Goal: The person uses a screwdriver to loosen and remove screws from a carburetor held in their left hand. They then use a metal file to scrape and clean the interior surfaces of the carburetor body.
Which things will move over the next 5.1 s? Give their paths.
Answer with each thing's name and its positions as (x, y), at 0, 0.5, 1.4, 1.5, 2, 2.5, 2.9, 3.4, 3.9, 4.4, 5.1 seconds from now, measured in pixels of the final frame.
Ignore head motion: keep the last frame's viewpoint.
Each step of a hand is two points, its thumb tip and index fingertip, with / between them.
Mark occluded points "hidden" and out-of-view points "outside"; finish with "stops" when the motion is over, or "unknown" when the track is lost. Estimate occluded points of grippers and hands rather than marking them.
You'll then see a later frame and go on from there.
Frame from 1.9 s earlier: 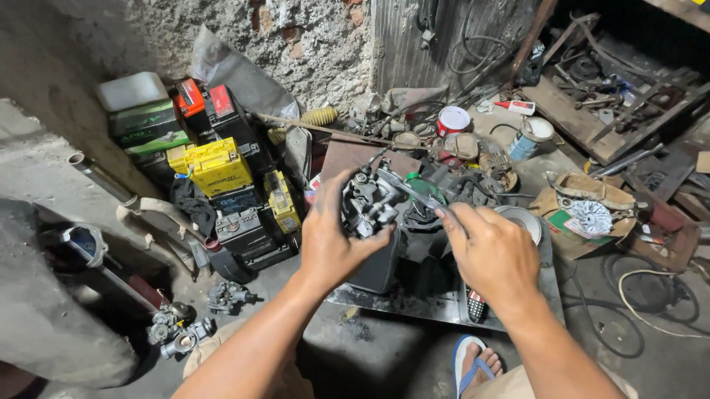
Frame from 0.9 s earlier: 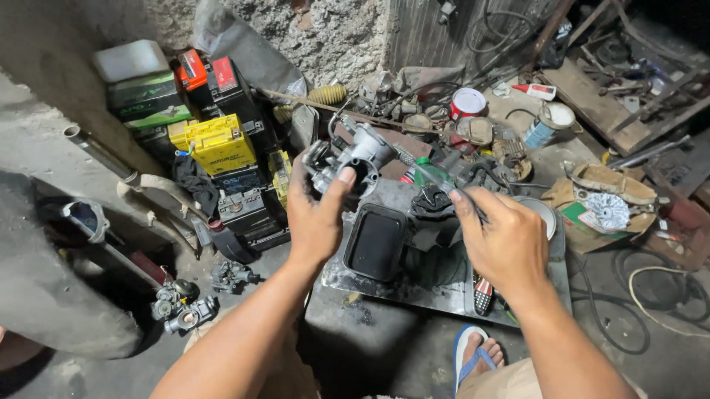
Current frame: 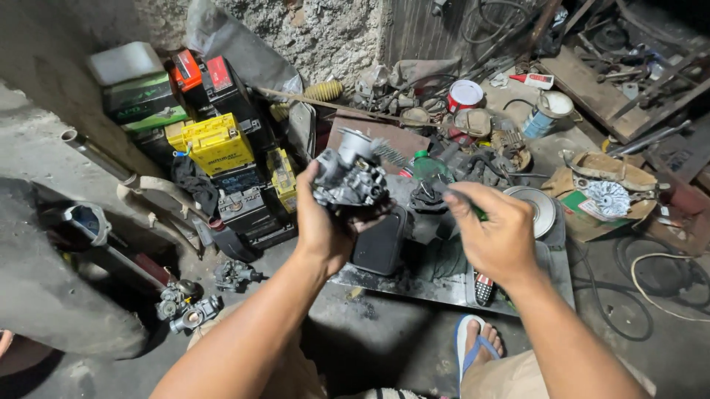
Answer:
silver metal carburetor: (352, 178) (356, 176) (351, 176) (350, 175) (366, 175) (369, 172) (364, 163) (358, 157) (375, 173) (359, 165) (353, 165)
dirty gray toothbrush: (427, 180) (421, 186) (400, 180) (400, 181) (423, 184) (438, 181) (433, 179) (420, 172) (423, 176) (419, 178) (417, 182)
left hand: (312, 149)/(355, 159) (322, 157)/(357, 166) (347, 182)/(331, 155) (353, 182)/(331, 154) (384, 202)/(339, 145) (385, 203)/(343, 140) (382, 192)/(336, 132) (383, 180)/(325, 139) (394, 203)/(354, 142) (383, 186)/(330, 143) (349, 166)/(328, 160)
right hand: (449, 193)/(447, 196) (436, 197)/(429, 202) (427, 203)/(421, 201) (428, 202)/(427, 194) (458, 198)/(450, 195) (465, 200)/(476, 191) (447, 207)/(459, 194) (445, 196)/(444, 186) (444, 197)/(447, 186) (446, 203)/(449, 194) (436, 203)/(435, 196)

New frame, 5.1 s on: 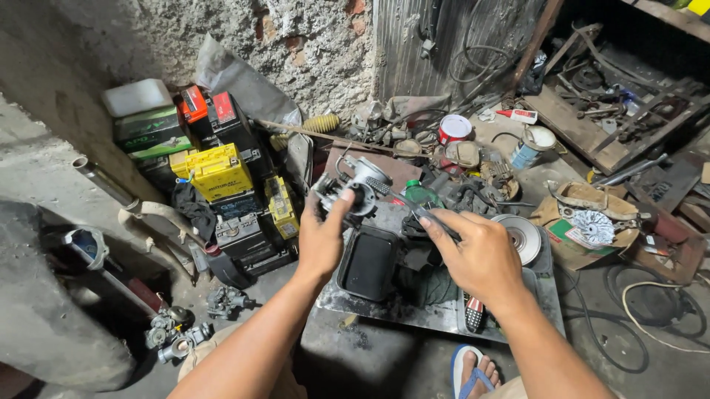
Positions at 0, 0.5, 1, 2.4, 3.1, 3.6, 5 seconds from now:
silver metal carburetor: (352, 190) (346, 193) (348, 195) (350, 195) (351, 185) (343, 170) (349, 173)
dirty gray toothbrush: (410, 205) (405, 209) (405, 209) (407, 204) (415, 193) (408, 174) (400, 260)
left hand: (348, 190)/(329, 185) (320, 179)/(334, 181) (314, 176)/(339, 185) (323, 183)/(336, 181) (372, 195)/(328, 168) (309, 163)/(333, 165) (313, 152)/(348, 163)
right hand: (429, 225)/(428, 219) (422, 227)/(420, 221) (422, 225)/(419, 221) (425, 218)/(424, 210) (429, 206)/(427, 198) (420, 184)/(417, 175) (411, 261)/(418, 255)

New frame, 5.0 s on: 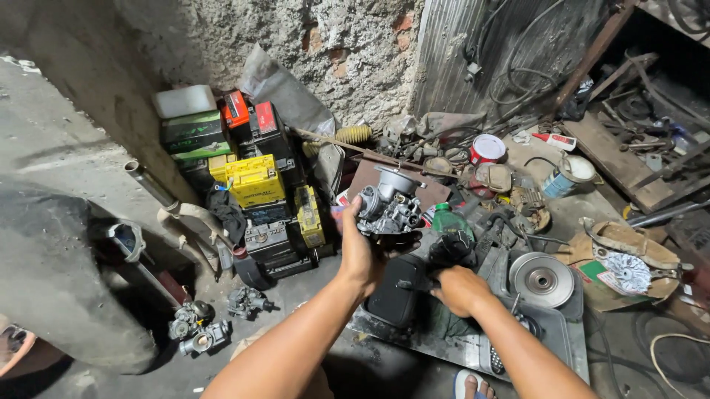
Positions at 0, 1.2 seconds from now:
silver metal carburetor: (388, 205) (387, 234)
dirty gray toothbrush: (424, 288) (450, 248)
left hand: (357, 184)/(387, 194) (356, 228)/(381, 223)
right hand: (436, 292)/(442, 285) (471, 260)/(483, 258)

